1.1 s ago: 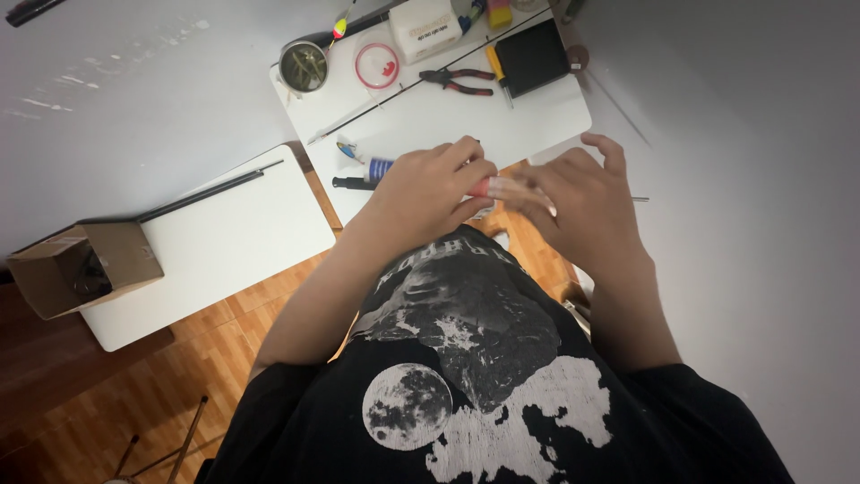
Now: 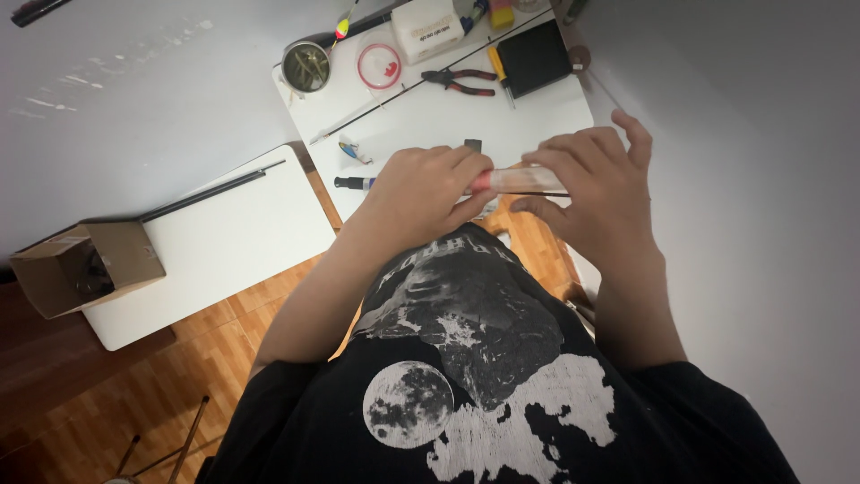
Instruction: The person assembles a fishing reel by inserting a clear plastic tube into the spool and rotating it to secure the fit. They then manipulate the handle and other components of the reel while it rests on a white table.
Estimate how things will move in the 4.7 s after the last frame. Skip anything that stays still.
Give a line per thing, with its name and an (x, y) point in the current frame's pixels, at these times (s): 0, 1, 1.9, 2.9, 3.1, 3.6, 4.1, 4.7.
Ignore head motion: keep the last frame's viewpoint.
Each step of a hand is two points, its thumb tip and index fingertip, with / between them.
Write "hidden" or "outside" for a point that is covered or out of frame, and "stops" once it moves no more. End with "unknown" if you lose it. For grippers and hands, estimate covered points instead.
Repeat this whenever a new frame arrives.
left hand: (491, 194)/(480, 174) (488, 199)/(484, 174) (487, 199)/(476, 161) (492, 208)/(484, 150) (481, 187)/(475, 151) (480, 190)/(470, 155) (482, 192)/(470, 160) (497, 211)/(479, 175)
right hand: (511, 206)/(532, 159) (513, 203)/(534, 172) (520, 188)/(543, 165) (521, 197)/(553, 166) (527, 186)/(554, 166) (525, 192)/(547, 163) (528, 186)/(545, 161) (510, 196)/(516, 173)

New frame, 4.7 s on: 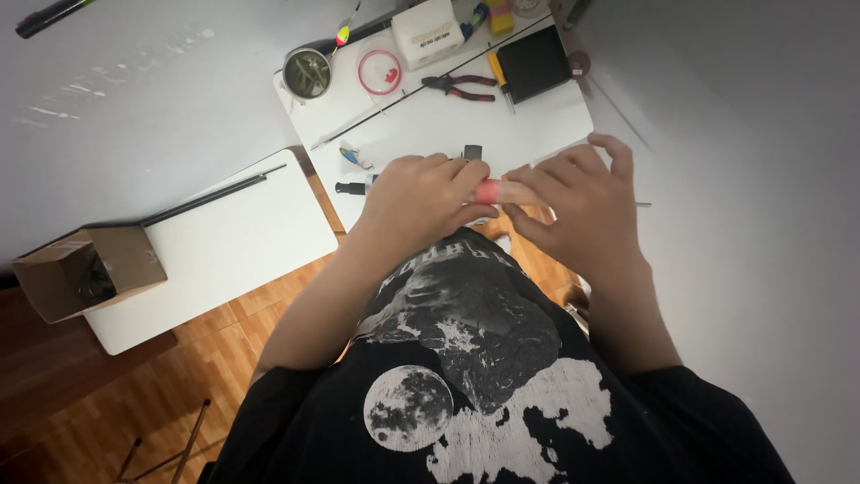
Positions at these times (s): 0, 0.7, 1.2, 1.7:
left hand: (494, 216)/(476, 180) (479, 206)/(465, 161) (476, 196)/(483, 153) (466, 188)/(471, 170)
right hand: (507, 200)/(513, 178) (521, 220)/(547, 169) (522, 206)/(540, 169) (519, 214)/(546, 170)

